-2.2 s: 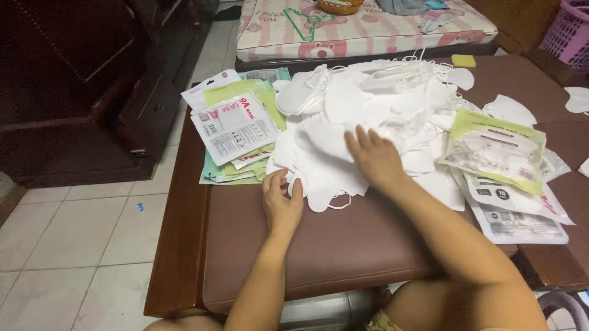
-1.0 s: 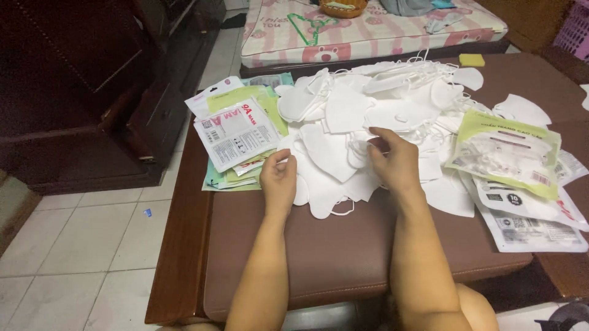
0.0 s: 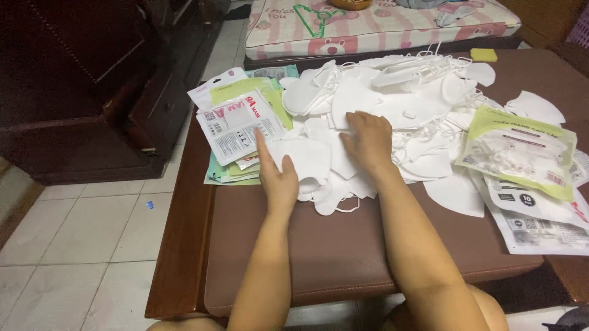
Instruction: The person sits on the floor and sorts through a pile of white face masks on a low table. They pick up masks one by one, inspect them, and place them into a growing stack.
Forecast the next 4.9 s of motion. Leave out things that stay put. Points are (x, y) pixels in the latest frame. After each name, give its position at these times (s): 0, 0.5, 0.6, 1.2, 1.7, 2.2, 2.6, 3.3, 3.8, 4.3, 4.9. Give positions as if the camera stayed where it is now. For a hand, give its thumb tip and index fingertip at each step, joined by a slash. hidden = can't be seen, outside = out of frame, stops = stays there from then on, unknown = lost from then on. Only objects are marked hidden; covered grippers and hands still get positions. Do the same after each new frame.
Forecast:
stack of white face masks: hidden hidden (304, 157) (298, 159) (294, 158) (293, 156) (292, 155) (290, 156) (293, 158) (295, 156) (292, 161)
white face mask: (352, 103) (343, 136) (320, 145) (298, 157) (292, 157) (291, 154) (289, 153) (287, 155) (291, 156) (292, 154) hidden
white face mask: hidden hidden hidden hidden hidden hidden hidden hidden hidden (405, 97) (330, 136)
left hand: (286, 158)/(255, 130) (287, 145)/(287, 141) (287, 139)/(296, 140) (286, 155)/(244, 128) (281, 156)/(244, 131) (276, 156)/(252, 128) (276, 154)/(252, 131) (270, 156)/(257, 129) (273, 157)/(281, 145) (275, 157)/(283, 144) (272, 145)/(280, 141)
right hand: (347, 136)/(349, 116) (372, 120)/(375, 117) (345, 136)/(345, 132) (369, 128)/(370, 116) (362, 122)/(360, 117) (360, 138)/(356, 130) (356, 114)/(351, 110) (372, 137)/(364, 127) (417, 103)/(426, 90) (428, 113)/(420, 97) (359, 116)/(359, 116)

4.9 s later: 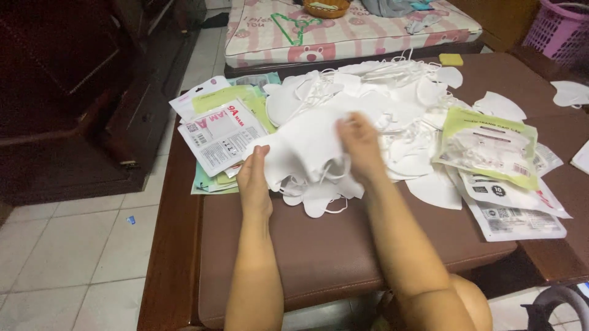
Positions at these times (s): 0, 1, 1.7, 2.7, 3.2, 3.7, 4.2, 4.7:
stack of white face masks: (279, 165) (246, 149) (254, 146) (271, 157) (273, 159) (286, 165) (280, 159) (283, 163)
white face mask: (315, 140) (246, 148) (254, 143) (271, 155) (273, 157) hidden hidden hidden
white face mask: hidden (348, 114) (348, 114) (344, 115) (349, 108) (298, 157) (280, 159) (283, 163)
left hand: (258, 150)/(266, 146) (227, 156)/(221, 147) (234, 150)/(232, 138) (257, 155)/(254, 146) (260, 153)/(260, 146) (266, 144)/(280, 144) (267, 156)/(250, 145) (271, 161)/(272, 149)
right hand: (341, 120)/(341, 120) (318, 172)/(317, 152) (333, 175)/(321, 154) (333, 141)/(343, 126) (371, 119)/(366, 112) (324, 144)/(322, 141) (333, 150)/(336, 127) (370, 119)/(364, 117)

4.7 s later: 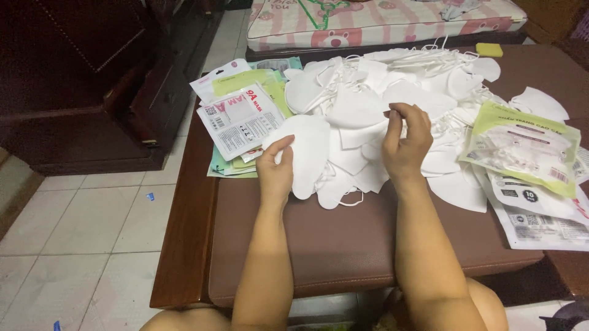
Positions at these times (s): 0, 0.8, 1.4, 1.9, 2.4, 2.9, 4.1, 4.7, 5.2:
stack of white face masks: (302, 152) (301, 153) (314, 170) (308, 156) (293, 147) (315, 172) (284, 146) (278, 143) (293, 148)
white face mask: (357, 109) (422, 83) (321, 166) (310, 155) (293, 145) hidden hidden hidden hidden
white face mask: hidden (361, 121) (361, 121) (361, 119) (372, 108) (327, 161) (286, 144) (280, 141) hidden
white face mask: hidden hidden hidden hidden hidden hidden (344, 129) (336, 128) (330, 153)
left hand: (290, 149)/(291, 137) (289, 149)/(290, 138) (314, 155)/(309, 149) (294, 150)/(291, 135) (277, 145)/(276, 135) (320, 152)/(316, 149) (270, 147)/(270, 136) (269, 147)/(268, 134) (278, 135)/(287, 134)
right hand: (396, 110)/(390, 107) (431, 103)/(431, 101) (333, 143)/(332, 138) (365, 146)/(363, 126) (385, 114)/(381, 111) (330, 141)/(331, 140) (379, 121)/(380, 103) (358, 140)/(360, 119) (352, 131)/(354, 147)

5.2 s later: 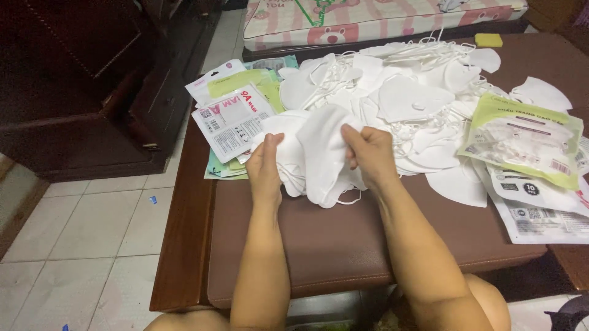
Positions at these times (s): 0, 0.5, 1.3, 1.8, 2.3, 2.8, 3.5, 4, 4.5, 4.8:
stack of white face masks: (286, 147) (253, 141) (275, 145) (293, 150) (295, 152) (258, 139) (257, 140) (259, 141) (247, 142) (295, 157)
white face mask: (325, 152) (251, 140) (275, 145) hidden hidden hidden hidden hidden hidden hidden
white face mask: (327, 178) (327, 178) (317, 159) (329, 151) (303, 148) (256, 139) (256, 141) (257, 141) (245, 142) hidden
white face mask: hidden hidden hidden hidden hidden (308, 154) (308, 154) (304, 159) (340, 133) (311, 152)
left hand: (269, 135)/(280, 134) (234, 138)/(240, 138) (256, 138)/(259, 139) (286, 142)/(287, 145) (285, 141)/(284, 146) (235, 133)/(241, 136) (235, 135)/(241, 135) (236, 136)/(241, 135) (230, 137)/(232, 137) (283, 141)/(284, 144)
right hand: (346, 128)/(349, 145) (331, 142)/(332, 138) (315, 171)/(317, 164) (332, 138)/(332, 129) (318, 146)/(317, 133) (302, 203)/(299, 170) (321, 188)/(301, 176) (313, 177)/(302, 175) (393, 132)/(398, 124) (340, 150)/(336, 151)

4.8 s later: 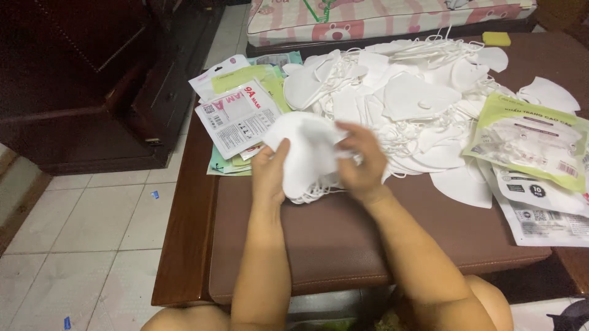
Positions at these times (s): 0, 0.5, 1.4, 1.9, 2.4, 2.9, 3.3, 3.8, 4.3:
stack of white face masks: (298, 154) (304, 155) (281, 145) (281, 145) (255, 136) (254, 139) (276, 141) (279, 139) (285, 140)
white face mask: (315, 150) (324, 148) (290, 147) (286, 148) (257, 138) (256, 140) (276, 140) (281, 139) hidden
white face mask: hidden hidden hidden hidden (310, 147) (334, 140) (318, 169) (306, 191) (329, 122)
left hand: (287, 138)/(287, 141) (294, 141)/(297, 148) (259, 132)/(261, 134) (270, 136)/(267, 135) (240, 132)/(241, 133) (239, 133)/(239, 133) (264, 134)/(261, 134) (267, 134)/(264, 134) (281, 140)/(274, 141)
right hand: (345, 148)/(340, 149) (291, 182)/(294, 182) (309, 171)/(311, 165) (308, 166)/(309, 161) (319, 185)/(298, 176) (371, 116)/(377, 113) (348, 128)/(349, 124) (319, 193)/(318, 178) (343, 133)/(346, 122)

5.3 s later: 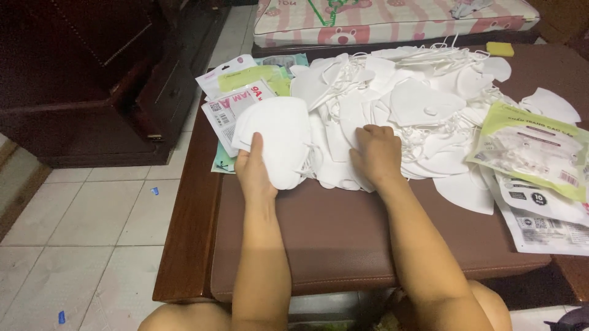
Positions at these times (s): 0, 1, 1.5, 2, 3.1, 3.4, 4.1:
stack of white face masks: (273, 140) (308, 166) (307, 157) (314, 158) (284, 142) (283, 143) (313, 166)
white face mask: (275, 140) (308, 168) (306, 157) hidden hidden hidden hidden
white face mask: (356, 120) (345, 136) (349, 170) (323, 157) (286, 142) (284, 143) hidden
white face mask: hidden hidden hidden hidden (339, 157) (342, 146) (338, 173)
left hand: (257, 128)/(258, 130) (301, 141)/(299, 143) (299, 140)/(297, 143) (294, 136)/(300, 143) (268, 130)/(265, 132) (266, 129)/(262, 130) (317, 148)/(311, 148)
right hand: (356, 152)/(358, 133) (370, 124)/(381, 121) (359, 150)/(360, 145) (343, 146)/(346, 146) (349, 166)/(343, 152) (347, 148)/(346, 141) (333, 150)/(334, 143)

